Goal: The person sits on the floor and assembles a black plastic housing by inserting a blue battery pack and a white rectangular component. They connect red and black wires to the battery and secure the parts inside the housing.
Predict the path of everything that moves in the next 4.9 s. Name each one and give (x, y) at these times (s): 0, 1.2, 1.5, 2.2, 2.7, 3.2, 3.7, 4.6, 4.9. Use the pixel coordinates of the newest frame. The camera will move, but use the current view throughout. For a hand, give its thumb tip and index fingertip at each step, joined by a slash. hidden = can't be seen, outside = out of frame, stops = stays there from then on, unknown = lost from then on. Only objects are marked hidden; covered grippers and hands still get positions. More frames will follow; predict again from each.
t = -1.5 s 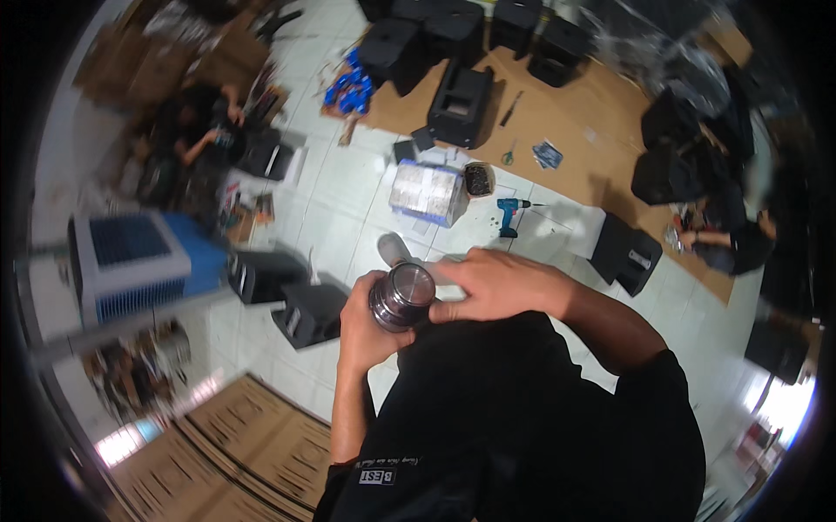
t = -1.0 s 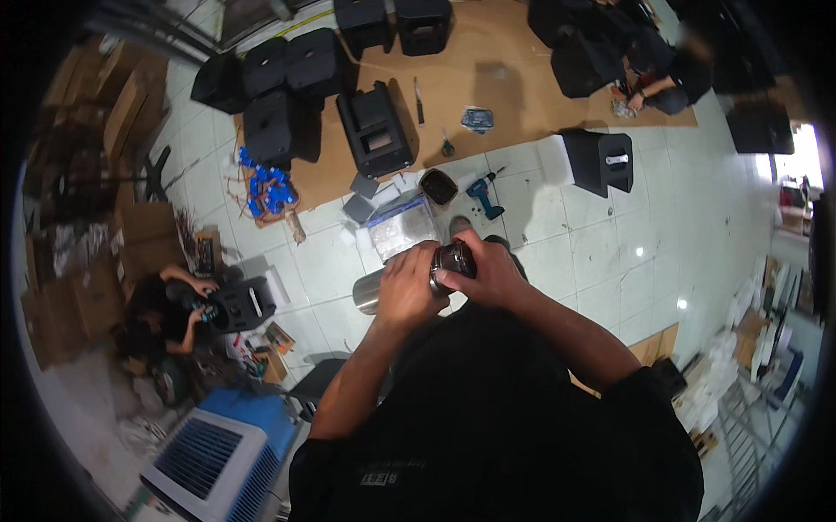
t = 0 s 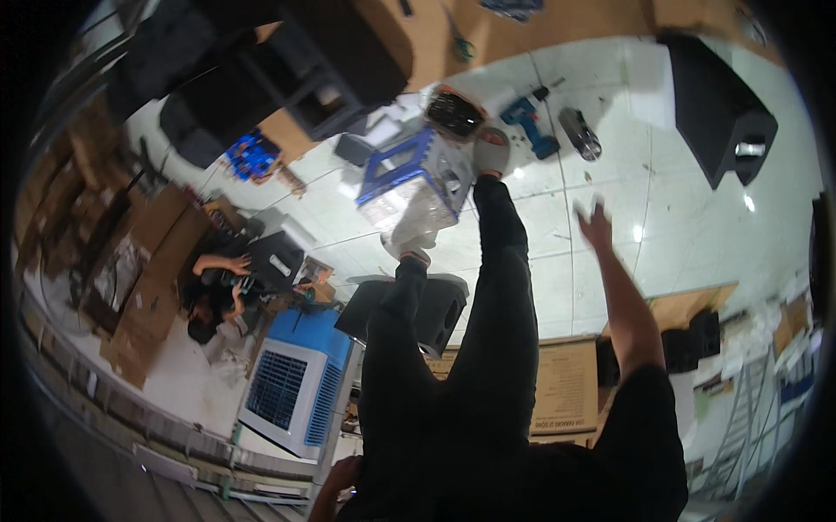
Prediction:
stainless steel tumbler with lid: (580, 134) (580, 134) (580, 134) (580, 134) (576, 131) (572, 127) (568, 123) (305, 280) (229, 275)
left hand: (368, 465)/(363, 459) (217, 388)/(227, 376) (238, 404)/(247, 392) (247, 337)/(257, 341) (281, 186)/(285, 184) (233, 106)/(224, 92) (212, 184)/(203, 177) (305, 256)/(268, 259) (268, 256)/(234, 258)
right hand: (573, 212)/(596, 199) (363, 455)/(376, 445) (381, 478)/(393, 460) (348, 358)/(373, 373) (379, 142)/(385, 137) (341, 97)/(339, 84) (582, 116)/(608, 105) (381, 411)/(380, 483) (247, 329)/(203, 314)

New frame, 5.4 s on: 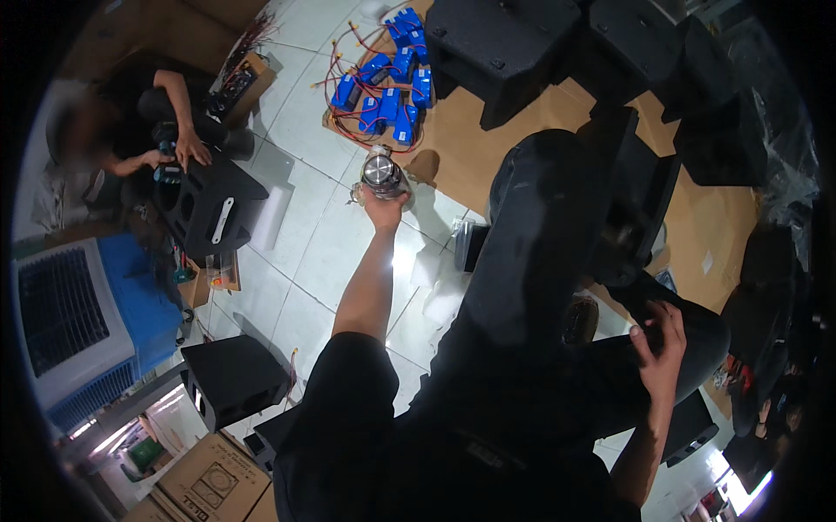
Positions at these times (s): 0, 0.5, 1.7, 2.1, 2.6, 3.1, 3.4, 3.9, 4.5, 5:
stainless steel tumbler with lid: (383, 174) (386, 203) (409, 201) (409, 201) (409, 201) hidden hidden hidden hidden hidden
blue battery pack with red and black wires: hidden hidden (417, 140) (402, 127) (434, 110) (623, 299) (657, 361) (591, 334) (608, 357) (597, 371)
left hand: (408, 193)/(375, 178) (407, 210)/(400, 203) (517, 163)/(503, 148) (416, 142)/(385, 144) (422, 129)/(411, 126) (554, 290)/(580, 229) (569, 144)/(565, 131) (589, 364)/(592, 264) (560, 373)/(599, 270) (523, 392)/(584, 360)
right hand: (639, 330)/(652, 304) (695, 337)/(707, 324) (679, 379)/(705, 378) (687, 378)/(714, 379) (689, 353)/(716, 352) (651, 337)/(659, 269) (661, 375)/(660, 334) (597, 355)/(591, 321) (659, 333)/(645, 327) (715, 344)/(710, 340)

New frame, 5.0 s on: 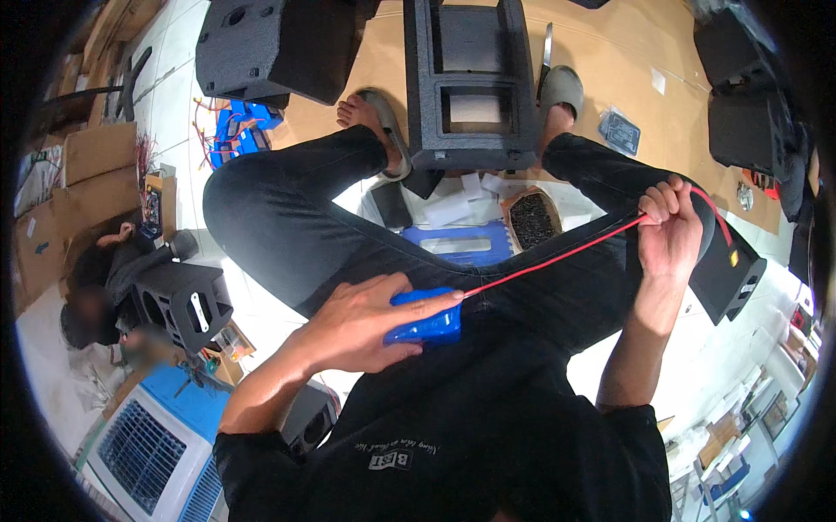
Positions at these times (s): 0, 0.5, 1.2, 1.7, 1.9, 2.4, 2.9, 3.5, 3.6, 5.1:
blue battery pack with red and black wires: (425, 317) (356, 358) (365, 334) (436, 247) (459, 163) (471, 128) (476, 110) (490, 103) (493, 104) (470, 109)
left hand: (412, 350)/(457, 292) (350, 394)/(383, 322) (359, 368)/(376, 282) (446, 254)/(442, 199) (476, 164)/(458, 127) (484, 140)/(472, 104) (456, 136)/(465, 98) (468, 130)/(470, 95) (470, 126)/(472, 98) (502, 67)/(498, 73)
right hand: (684, 178)/(670, 177) (554, 122)/(554, 144) (508, 121)/(513, 123) (511, 77)/(525, 89) (522, 71)/(531, 83) (497, 153)/(484, 104) (492, 144)/(481, 94) (506, 81)/(510, 64) (508, 100)/(510, 78) (483, 132)/(484, 131)

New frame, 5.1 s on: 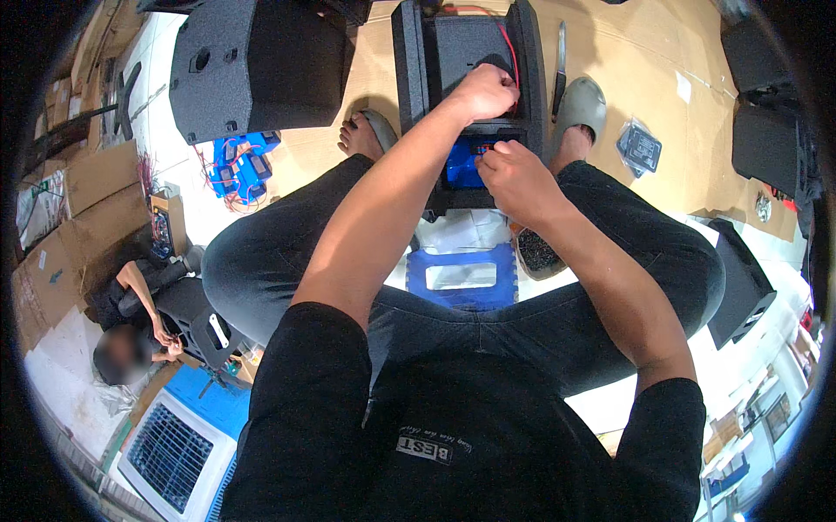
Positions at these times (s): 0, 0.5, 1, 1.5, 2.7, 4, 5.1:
blue battery pack with red and black wires: (473, 161) (477, 160) (475, 161) (469, 170) (485, 158) (492, 162) (494, 164)
left hand: (512, 93)/(508, 97) (458, 172)/(461, 152) (455, 159)/(459, 150) (444, 164)/(453, 158) (442, 184)/(458, 126) (481, 188)/(493, 139) (499, 185)/(501, 141)
right hand: (488, 180)/(489, 178) (491, 162)/(484, 154) (490, 171)/(488, 153) (479, 182)/(471, 157) (495, 151)/(502, 128) (507, 138)/(545, 121) (546, 139)/(560, 140)

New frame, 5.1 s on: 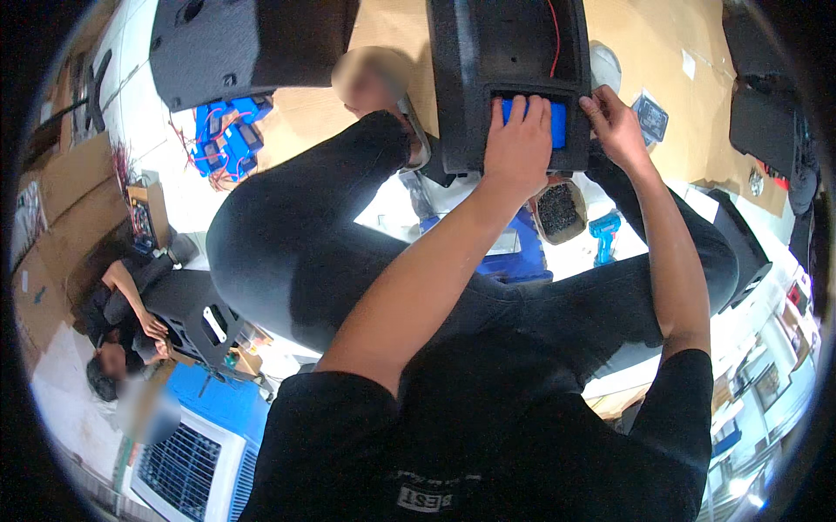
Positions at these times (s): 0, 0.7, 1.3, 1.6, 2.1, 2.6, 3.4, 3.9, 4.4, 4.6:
blue battery pack with red and black wires: (536, 124) (543, 103) (538, 120) stops
left hand: (536, 147)/(541, 101) (559, 132)/(574, 114) (539, 155)/(542, 124) (555, 147)/(552, 133) (460, 223)/(448, 201) (460, 216)/(444, 180) (442, 232)/(452, 191) (396, 298)/(331, 258) (421, 294)/(408, 278) (420, 263)/(394, 257)
right hand: (582, 103)/(594, 105) (710, 225)/(715, 209) (677, 195)/(692, 173) (679, 212)/(692, 188) (679, 246)/(692, 209) (673, 253)/(689, 214) (603, 216)/(611, 205) (673, 197)/(661, 180) (743, 182)/(759, 170) (741, 176)/(764, 164)

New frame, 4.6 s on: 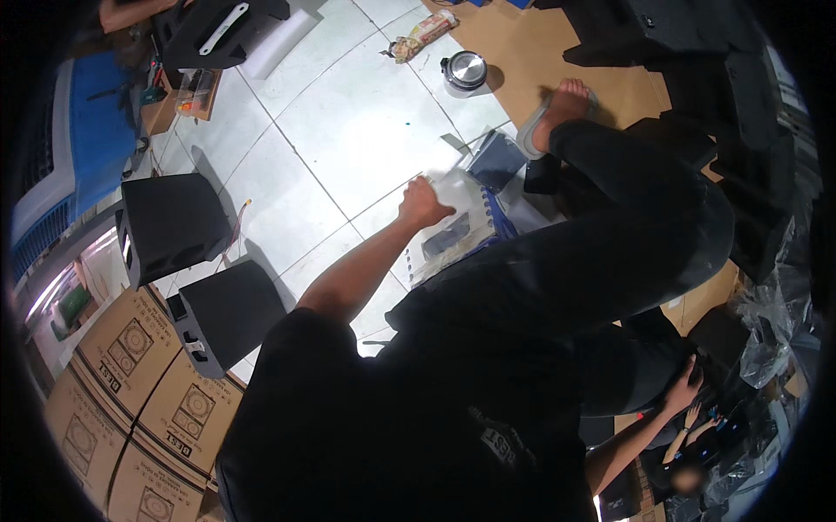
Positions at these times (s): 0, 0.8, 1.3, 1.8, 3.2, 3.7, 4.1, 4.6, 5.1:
white foam block: (445, 154) (445, 154) (447, 148) (645, 167) (711, 247) (690, 228) (698, 230) (678, 233) (680, 236)
long knife with black handle: hidden hidden hidden hidden (685, 238) (741, 325) (723, 322) (689, 280) (689, 287)
left hand: (456, 210)/(433, 181) (440, 220)/(424, 185) (434, 162)/(412, 135) (533, 157)/(502, 50) (643, 220)/(677, 206) (641, 203)/(669, 176) (654, 207)/(680, 177) (632, 209)/(662, 182) (633, 213)/(661, 184)
right hand: (693, 358)/(701, 367) (676, 361)/(683, 367) (676, 365)/(682, 370) (678, 354)/(685, 361) (657, 226)/(648, 227) (687, 299)/(677, 291) (648, 299)/(647, 296) (610, 265)/(622, 262) (610, 273)/(631, 263)

